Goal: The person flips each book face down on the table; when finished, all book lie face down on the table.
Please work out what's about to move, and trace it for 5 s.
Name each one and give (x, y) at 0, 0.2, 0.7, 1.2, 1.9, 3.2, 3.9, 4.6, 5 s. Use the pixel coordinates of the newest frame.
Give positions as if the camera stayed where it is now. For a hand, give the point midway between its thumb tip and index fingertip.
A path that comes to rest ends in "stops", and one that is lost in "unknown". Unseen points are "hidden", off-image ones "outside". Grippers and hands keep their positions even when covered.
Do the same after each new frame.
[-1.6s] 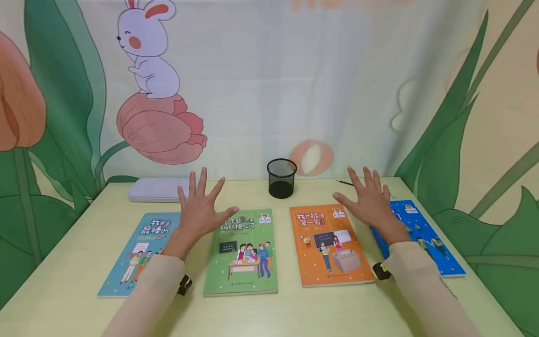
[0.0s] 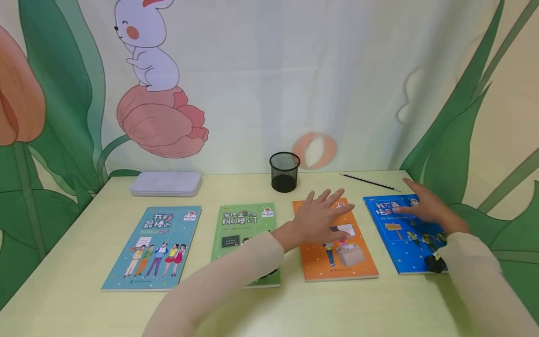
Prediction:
left hand: (345, 217) (354, 224) (380, 237) (388, 247) (391, 256) stops
right hand: (389, 191) (390, 193) (393, 195) (394, 195) (395, 195) (395, 196) (398, 195) (399, 195) (401, 190)

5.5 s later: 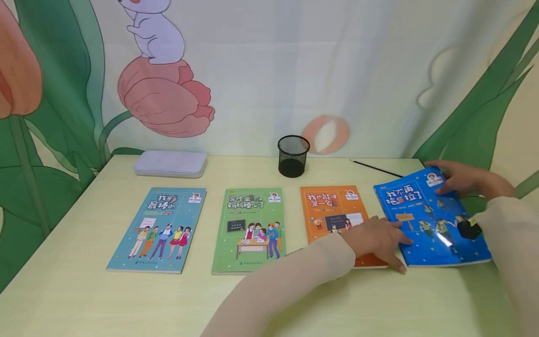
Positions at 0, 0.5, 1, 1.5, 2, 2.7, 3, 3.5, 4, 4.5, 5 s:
dark blue book: (430, 217) (435, 217) (436, 211) (437, 196) (430, 185) (428, 180) (428, 176) (429, 174) (426, 176) (422, 165) (417, 156)
left hand: (400, 250) (400, 250) (406, 242) (425, 231) (438, 221) (429, 215) (419, 211) (407, 201) (398, 194) (394, 180) (389, 169)
right hand: (420, 177) (421, 176) (422, 168) (432, 153) (435, 142) (438, 138) (438, 136) (435, 134) (432, 128) (455, 122) (432, 138)

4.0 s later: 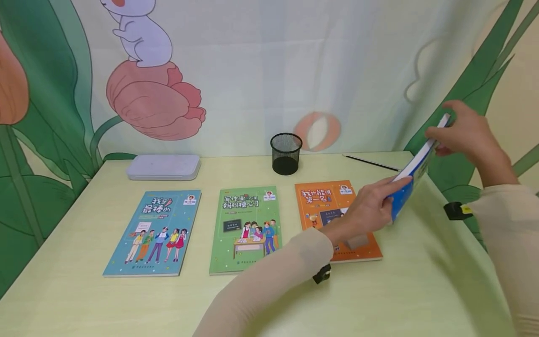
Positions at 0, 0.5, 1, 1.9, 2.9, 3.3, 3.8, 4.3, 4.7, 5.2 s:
dark blue book: (416, 168) (411, 157) (405, 149) (408, 157) (404, 174) (403, 184) (408, 195) (412, 206) (416, 213) (413, 213)
left hand: (390, 187) (385, 173) (380, 163) (376, 161) (375, 185) (375, 197) (384, 206) (389, 215) (393, 220) (396, 221)
right hand: (421, 120) (443, 113) (422, 130) (423, 140) (417, 140) (409, 148) (408, 159) (409, 172) (411, 179) (409, 180)

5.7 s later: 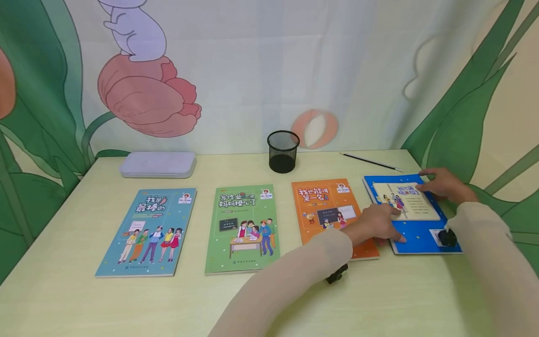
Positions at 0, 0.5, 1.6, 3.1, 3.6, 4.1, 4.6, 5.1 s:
left hand: (394, 220) (394, 220) (362, 214) (322, 247) (322, 248) (322, 248) (322, 247) (331, 235)

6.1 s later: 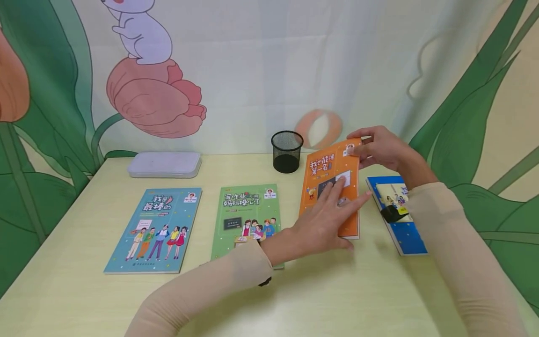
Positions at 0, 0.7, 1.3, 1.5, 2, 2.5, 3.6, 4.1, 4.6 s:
orange book: (330, 192) (342, 179) (345, 178) (344, 178) (343, 174) (341, 165) (337, 157) (338, 158) (339, 168)
left hand: (356, 217) (343, 206) (331, 193) (329, 192) (324, 185) (321, 177) (311, 167) (311, 169) (311, 175)
right hand: (341, 146) (346, 137) (349, 133) (349, 131) (351, 121) (361, 121) (355, 140) (361, 139) (362, 140)

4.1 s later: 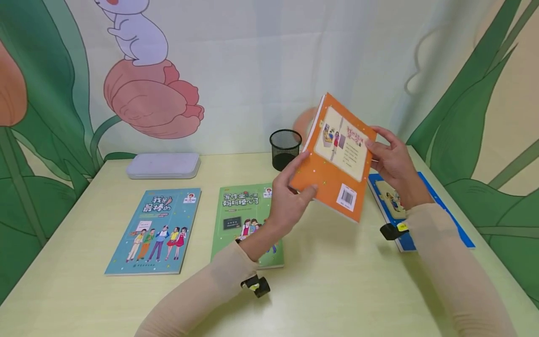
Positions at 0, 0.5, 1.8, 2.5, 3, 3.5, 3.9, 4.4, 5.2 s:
orange book: (336, 156) (337, 166) (337, 203) (337, 210) (338, 213) stops
left hand: (308, 168) (309, 174) (317, 215) (318, 221) (320, 223) (321, 224) (321, 224) (316, 217) (276, 213)
right hand: (359, 137) (361, 138) (343, 167) (342, 177) (342, 178) (341, 180) (342, 180) (344, 180) (319, 164)

